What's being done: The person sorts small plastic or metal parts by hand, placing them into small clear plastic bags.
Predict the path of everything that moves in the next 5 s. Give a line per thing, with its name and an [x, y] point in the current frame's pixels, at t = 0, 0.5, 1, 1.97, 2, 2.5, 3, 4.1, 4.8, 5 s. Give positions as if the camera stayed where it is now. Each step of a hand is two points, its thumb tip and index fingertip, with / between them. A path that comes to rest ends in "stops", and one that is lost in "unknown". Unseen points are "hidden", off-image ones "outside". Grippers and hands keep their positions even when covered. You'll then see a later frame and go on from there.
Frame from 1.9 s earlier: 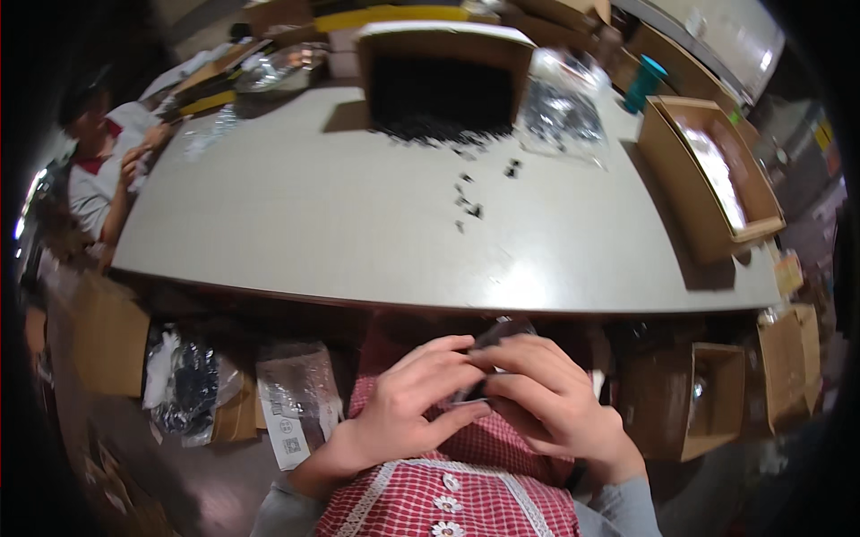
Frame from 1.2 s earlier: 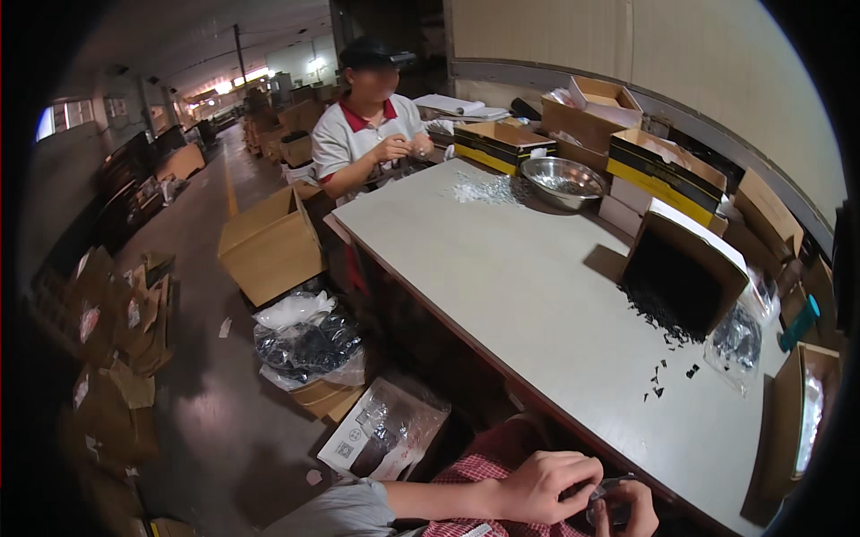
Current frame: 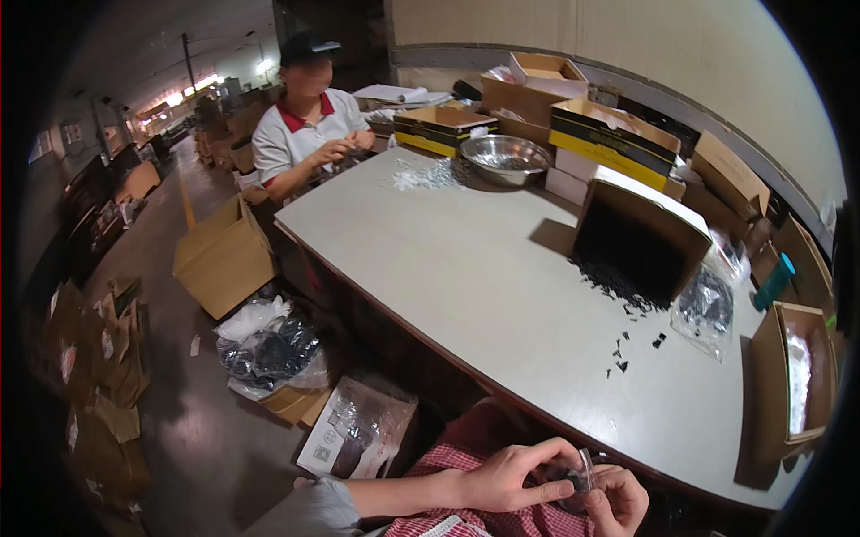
small clear plastic bag: [575, 483] [580, 511] hidden hidden hidden hidden hidden hidden hidden hidden
left hand: [570, 486]/[576, 466] [613, 497]/[618, 496] [649, 393]/[652, 392] [651, 431]/[658, 423] [653, 433]/[660, 424] [651, 428]/[654, 419] [655, 434]/[660, 429] [666, 334]/[663, 346] [659, 332]/[666, 326] [660, 335]/[668, 329]
right hand: [589, 490]/[587, 488] [599, 513]/[591, 513] outside [807, 376]/[808, 376] [818, 367]/[821, 370] [800, 304]/[798, 303] [835, 323]/[834, 312] [680, 346]/[674, 340] [661, 360]/[664, 371] [662, 359]/[667, 369]

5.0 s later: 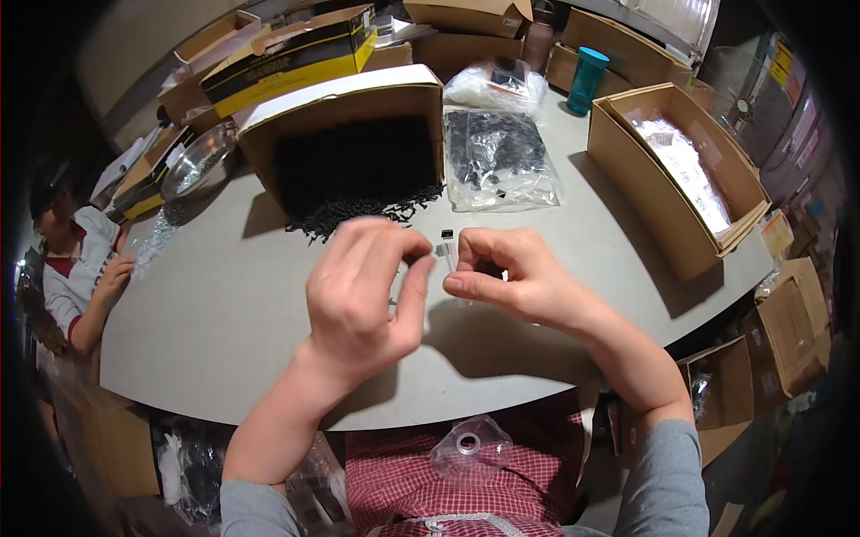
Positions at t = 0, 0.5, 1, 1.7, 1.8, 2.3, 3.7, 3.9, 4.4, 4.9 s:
small clear plastic bag: [449, 266] [438, 274] [422, 270] [439, 296] [437, 296] [431, 278] [418, 269] [417, 257] [387, 334] [413, 432]
left hand: [417, 263]/[417, 254] [441, 279]/[433, 285] [430, 261]/[427, 270] [426, 265]/[430, 257] [427, 267]/[430, 259] [418, 271]/[416, 266] [406, 253]/[405, 265] [397, 222]/[404, 220] [372, 295]/[362, 275] [406, 427]/[399, 416]
right hand: [447, 284]/[469, 285] [433, 303]/[455, 292] [429, 286]/[434, 252] [454, 266]/[447, 247] [453, 268]/[446, 250] [435, 294]/[429, 253] [458, 297]/[431, 281] [455, 276]/[453, 260] [472, 388]/[428, 365] [443, 463]/[405, 444]

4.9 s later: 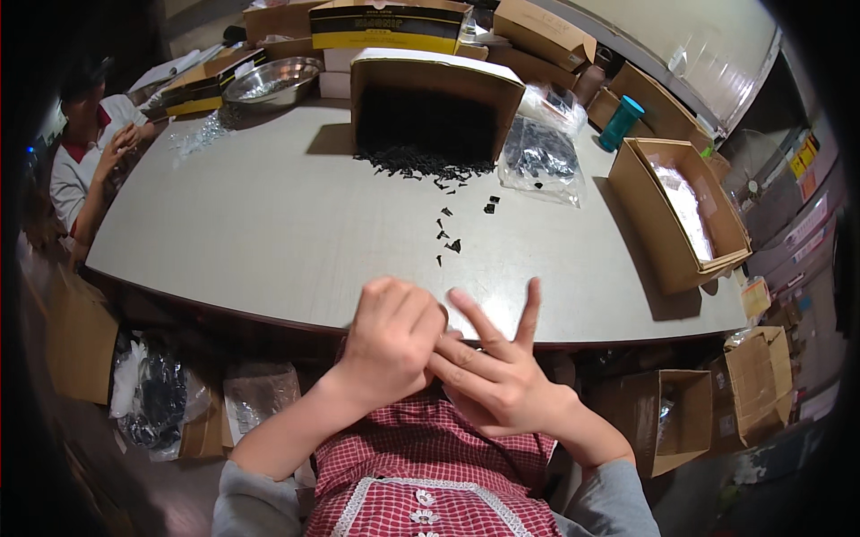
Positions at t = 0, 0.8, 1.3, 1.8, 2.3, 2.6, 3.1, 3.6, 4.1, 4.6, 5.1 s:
small clear plastic bag: [441, 346] [461, 395] [468, 412] [473, 414] hidden hidden hidden hidden hidden hidden hidden
bunch of small black screws: hidden [445, 170] [458, 240] [467, 244] [474, 248] [465, 244] [459, 241] [464, 242] stops
left hand: [434, 341]/[437, 324] [445, 419]/[429, 411] [491, 402]/[475, 394] [515, 398]/[504, 367] [514, 397]/[504, 369] [515, 391]/[499, 373] [520, 400]/[508, 355] [519, 403]/[500, 350] [517, 398]/[501, 354] [515, 391]/[509, 357] [504, 385]/[514, 363]
right hand: [457, 387]/[431, 357] [408, 190]/[436, 162] [447, 306]/[454, 242] [449, 335]/[458, 259] [456, 347]/[474, 273] [456, 338]/[475, 268] [454, 336]/[474, 266] unknown

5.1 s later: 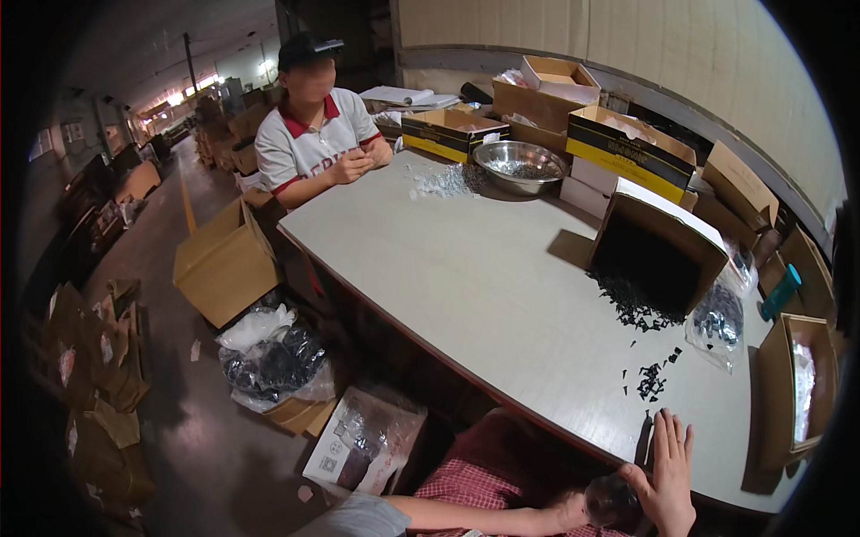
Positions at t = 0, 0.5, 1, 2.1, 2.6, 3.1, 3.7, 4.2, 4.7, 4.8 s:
left hand: [606, 507]/[626, 491] [602, 522]/[608, 495] [598, 516]/[598, 497] [606, 513]/[614, 482] [596, 514]/[586, 509] [595, 515]/[594, 498] [596, 516]/[597, 496] [598, 516]/[589, 506] stops
right hand: [626, 463]/[662, 422] [645, 462]/[669, 425] [670, 438]/[667, 422] [661, 461]/[652, 443] [667, 402]/[663, 388] [661, 413]/[661, 406] [654, 433]/[651, 425] [664, 398]/[666, 375] [669, 411]/[664, 385] [666, 413]/[660, 388]

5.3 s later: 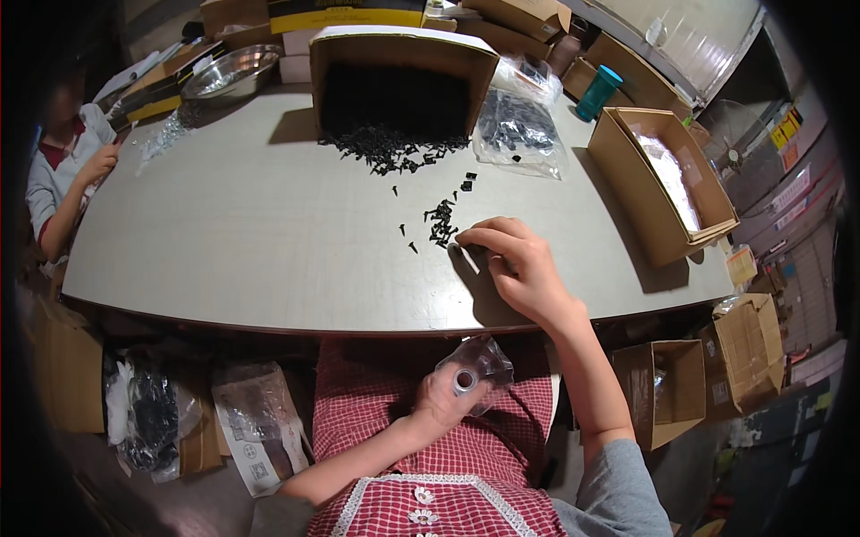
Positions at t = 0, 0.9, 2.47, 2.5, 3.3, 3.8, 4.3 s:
right hand: [498, 260]/[466, 240] [501, 203]/[480, 179] [569, 271]/[550, 230] [565, 275]/[543, 234] [543, 297]/[518, 266] [538, 293]/[513, 266] [544, 274]/[518, 243]

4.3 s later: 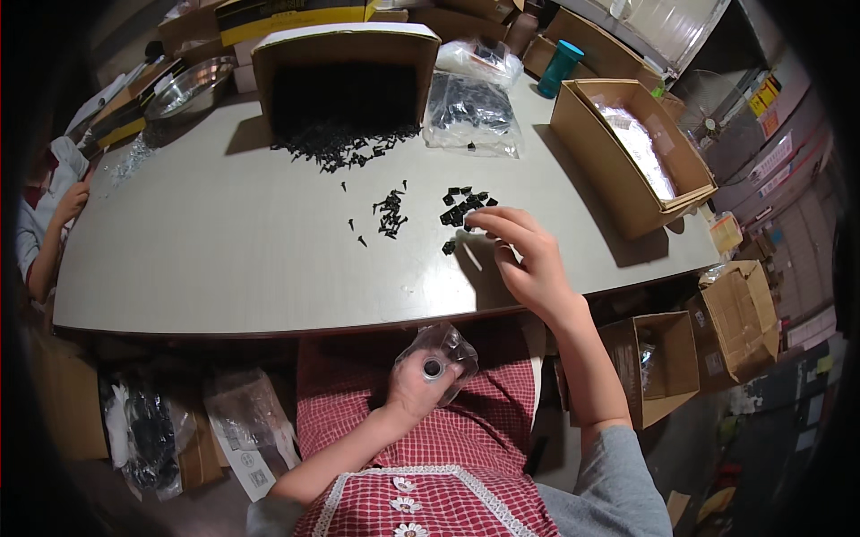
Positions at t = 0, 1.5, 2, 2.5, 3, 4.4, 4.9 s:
small clear plastic bag: [430, 385] [431, 384] [429, 383] [429, 386] [425, 377] [411, 402] [423, 393]
bunch of black square clips: [466, 211] [473, 204] [473, 222] [478, 256] [457, 203] stops
left hand: [458, 369]/[444, 360] [460, 368]/[447, 365] [459, 366]/[448, 370] [457, 370]/[445, 372] [452, 355]/[445, 323] [389, 389]/[386, 374] [410, 400]/[412, 393]
right hand: [504, 255]/[472, 226] [520, 227]/[495, 198] [516, 241]/[484, 210] [503, 271]/[471, 248] [484, 383]/[442, 349] [427, 399]/[425, 380] [434, 409]/[443, 398]

